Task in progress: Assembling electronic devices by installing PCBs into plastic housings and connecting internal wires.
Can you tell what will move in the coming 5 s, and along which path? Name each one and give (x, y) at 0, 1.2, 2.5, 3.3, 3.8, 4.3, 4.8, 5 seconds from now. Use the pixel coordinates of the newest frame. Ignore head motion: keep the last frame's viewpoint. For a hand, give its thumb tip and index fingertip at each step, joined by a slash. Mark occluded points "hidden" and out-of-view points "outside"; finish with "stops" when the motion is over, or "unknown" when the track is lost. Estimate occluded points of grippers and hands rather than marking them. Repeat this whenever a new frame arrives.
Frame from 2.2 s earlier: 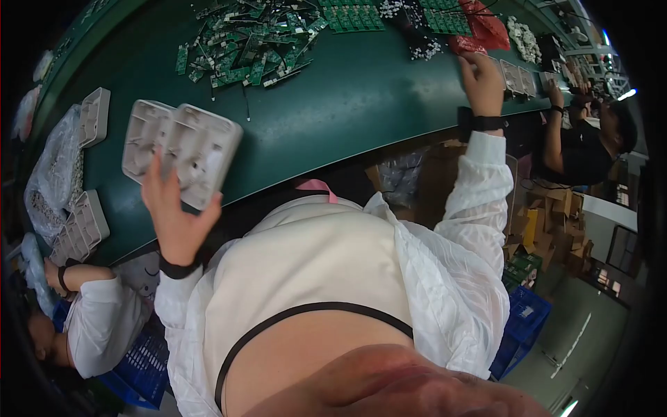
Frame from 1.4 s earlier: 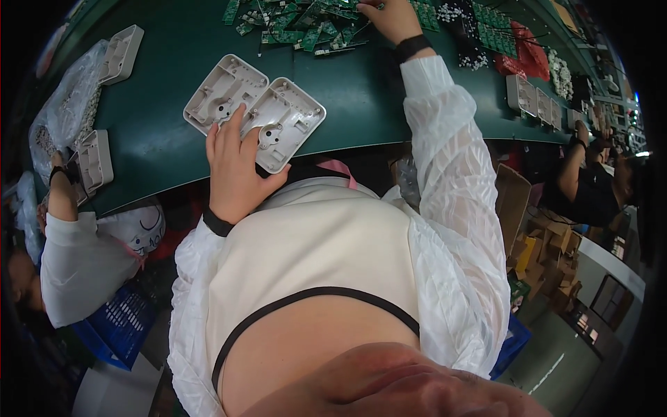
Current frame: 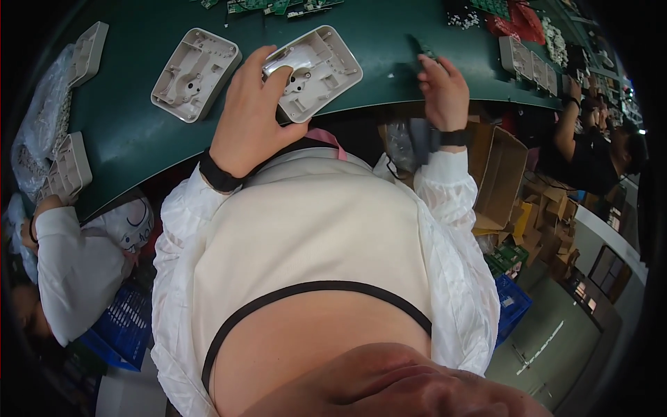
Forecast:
white plastic housing: (313, 73) (301, 80) (292, 76) (290, 73) (293, 80) (301, 72) (315, 70) (403, 50)
green circuit board with black wire: (423, 48) (398, 37) (347, 43) (350, 68) (325, 115) (313, 118) hidden hidden
left hand: (297, 115)/(288, 70) (298, 122)/(265, 51) (313, 101)/(275, 34) (295, 113)/(264, 41) (296, 117)/(268, 48) (297, 123)/(258, 59) (292, 128)/(247, 59) (247, 130)/(190, 68)
right hand: (428, 60)/(428, 55) (401, 65)/(397, 69) (311, 86)/(310, 75) (363, 76)/(358, 62) (334, 124)/(332, 112) (314, 116)/(312, 100) (317, 125)/(306, 117) (404, 97)/(392, 88)

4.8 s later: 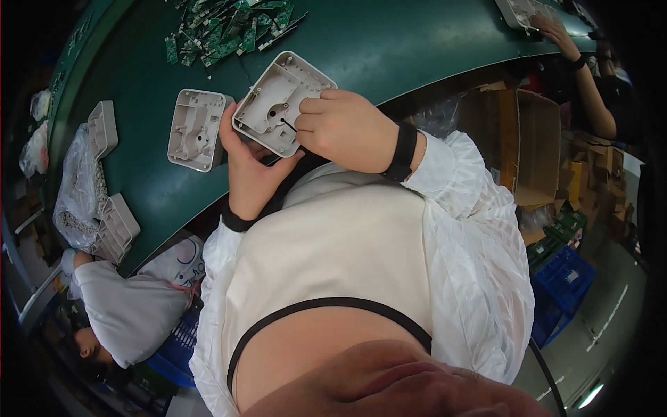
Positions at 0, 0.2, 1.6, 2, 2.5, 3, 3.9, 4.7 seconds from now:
white plastic housing: (283, 102) (360, 49) (511, 4) stops
white plastic housing: (198, 129) (198, 129) (217, 146) (222, 137) (207, 155) (201, 158) (195, 162) (194, 169)
green circuit board with black wire: hidden hidden (321, 0) (290, 15) (245, 42) (264, 61) (231, 112) (242, 129)
left hand: (299, 152)/(236, 102) (257, 166)/(188, 127) (239, 180)/(172, 151) (246, 172)/(176, 139) (235, 186)/(169, 160) (239, 183)/(177, 158) (242, 185)/(182, 151) (238, 186)/(178, 160)
right hand: (322, 143)/(309, 138) (398, 90)/(382, 85) (330, 17)/(326, 24) outside (267, 4)/(253, 9) (225, 125)/(217, 116) (229, 158)/(221, 150) (242, 144)/(229, 129)

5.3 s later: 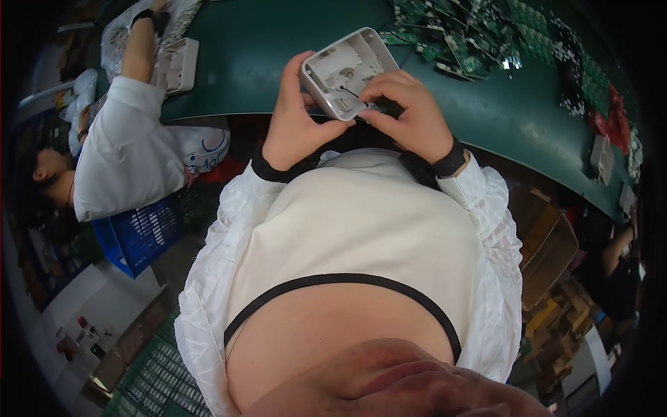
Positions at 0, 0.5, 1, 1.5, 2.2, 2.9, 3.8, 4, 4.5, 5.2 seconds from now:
white plastic housing: (349, 73) (347, 72) (543, 123) (584, 146) (605, 158) stops
white plastic housing: outside outside outside outside (410, 109) (473, 113) (480, 120) (485, 121) (485, 122) (481, 116)
green circuit board with black wire: (377, 105) (363, 116) hidden hidden hidden hidden hidden hidden hidden hidden
left hand: (352, 122)/(313, 55) (344, 122)/(301, 51) (227, 1)/outside (231, 2)/outside (347, 137)/(363, 124) (426, 134)/(438, 122) (447, 141)/(465, 79) (452, 148)/(468, 83) (451, 151)/(464, 83) (443, 135)/(463, 75)
right hand: (369, 118)/(368, 104) (364, 112)/(361, 102) (548, 166)/(546, 159) (583, 167)/(585, 164) (588, 132)/(590, 124) (541, 51)/(533, 51) (483, 132)/(486, 125) (480, 132)/(485, 126) (475, 134)/(478, 131) (508, 124)/(520, 118)

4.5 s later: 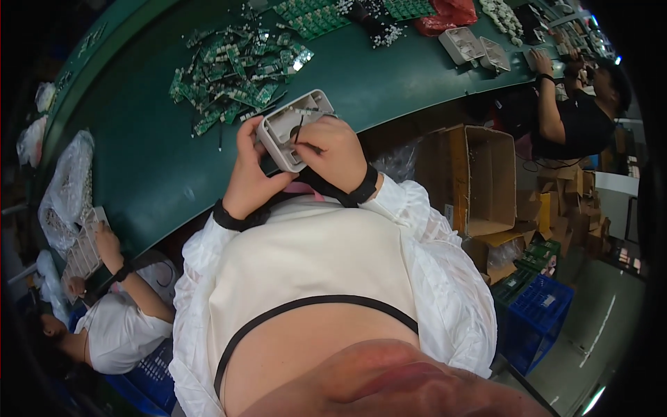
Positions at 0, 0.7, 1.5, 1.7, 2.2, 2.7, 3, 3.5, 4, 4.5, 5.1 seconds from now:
white plastic housing: (297, 129) (299, 124) (285, 111) (288, 116) (291, 114) (287, 114) (290, 117) (419, 69) (438, 53) hidden hidden
green circuit board with black wire: (329, 101) (332, 95) (314, 130) (305, 139) (308, 151) (296, 145) (300, 148) hidden hidden hidden hidden
left hand: (295, 173)/(262, 116) (285, 164)/(262, 108) (277, 151)/(249, 103) (282, 154)/(252, 104) (282, 155)/(252, 105) (281, 156)/(250, 108) (286, 157)/(254, 109) (303, 147)/(294, 101) (295, 146)/(283, 106) (298, 150)/(292, 115) (301, 152)/(305, 125)
right hand: (300, 145)/(299, 140) (327, 109)/(330, 96) (307, 146)/(304, 130) (306, 148)/(301, 134) (305, 160)/(305, 152) (291, 156)/(292, 143) (303, 153)/(302, 144) (427, 91)/(429, 86) (448, 71)/(449, 67) (441, 111)/(442, 106) (419, 217)/(409, 215)

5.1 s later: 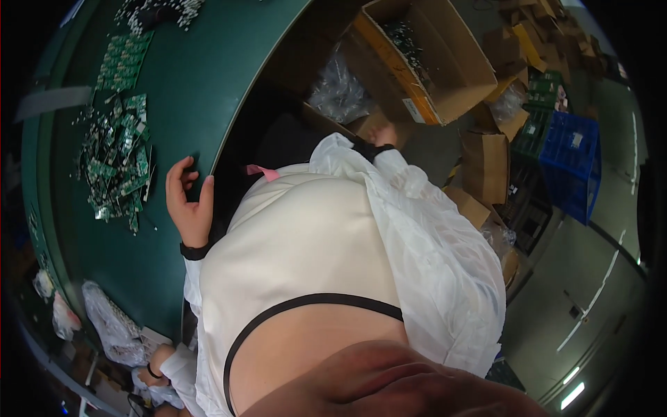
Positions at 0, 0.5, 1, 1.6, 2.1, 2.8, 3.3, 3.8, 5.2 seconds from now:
cardboard box with yellow tape: (422, 57) (414, 57) (447, 106) (409, 114) (420, 128) (421, 75) (412, 57) (419, 60) (413, 96)
bunch of green circuit boards: (404, 44) (396, 50) (393, 70) (389, 94) (414, 117) (412, 74) (396, 56) (402, 57) (391, 103)
left hand: (208, 178)/(189, 157) (252, 165)/(244, 135) (260, 162)/(258, 132) (305, 132)/(294, 96) (383, 127)/(385, 89) (270, 112)/(254, 69) (145, 174)/(127, 145) (122, 124)/(101, 101) (344, 87)/(335, 59)
right hand: (390, 118)/(380, 120) (432, 101)/(424, 102) (437, 163)/(431, 157) (432, 165)/(433, 159) (433, 177)/(430, 173) (456, 128)/(453, 126) (456, 106)/(455, 108) (460, 104)/(456, 106) (436, 156)/(438, 152)

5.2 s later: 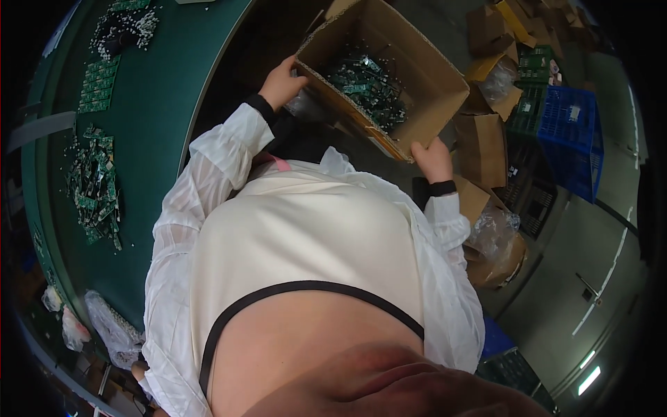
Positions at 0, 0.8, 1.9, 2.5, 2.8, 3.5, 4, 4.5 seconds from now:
cardboard box with yellow tape: (380, 78) (360, 59) (289, 115) (299, 115) (290, 107) (283, 119) (288, 127) (331, 122)
bunch of green circuit boards: (367, 89) (340, 81) (314, 63) outside hidden (60, 119) (78, 139) (78, 139)
left hand: (312, 77)/(301, 49) (305, 101)/(292, 78) (219, 160)/(202, 120) (206, 150)/(198, 117) (213, 139)/(203, 112) (238, 150)/(217, 104) (245, 158)/(222, 109) (246, 169)/(223, 116)
right hand: (420, 142)/(422, 137) (350, 104)/(336, 64) (308, 71)/(294, 50) outside unknown

